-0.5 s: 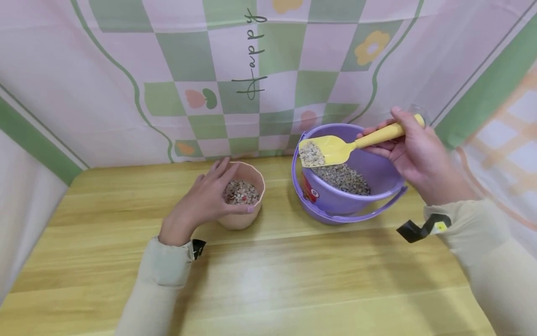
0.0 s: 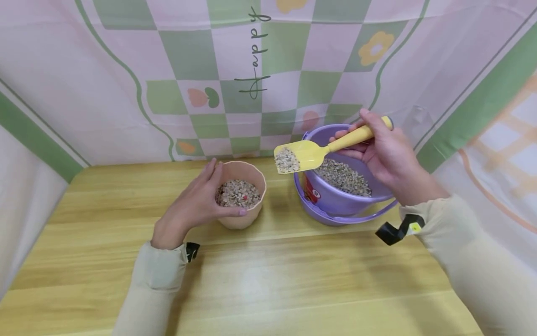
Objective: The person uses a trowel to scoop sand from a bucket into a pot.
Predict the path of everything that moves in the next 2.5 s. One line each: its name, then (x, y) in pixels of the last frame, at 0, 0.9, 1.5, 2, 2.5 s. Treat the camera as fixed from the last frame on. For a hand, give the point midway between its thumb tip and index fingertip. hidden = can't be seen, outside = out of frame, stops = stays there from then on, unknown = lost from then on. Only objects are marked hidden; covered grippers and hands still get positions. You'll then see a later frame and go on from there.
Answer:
yellow plastic trowel: (330, 148) (288, 154) (278, 158) (284, 155) (317, 137)
right hand: (367, 119) (313, 128) (295, 139) (304, 134) (350, 114)

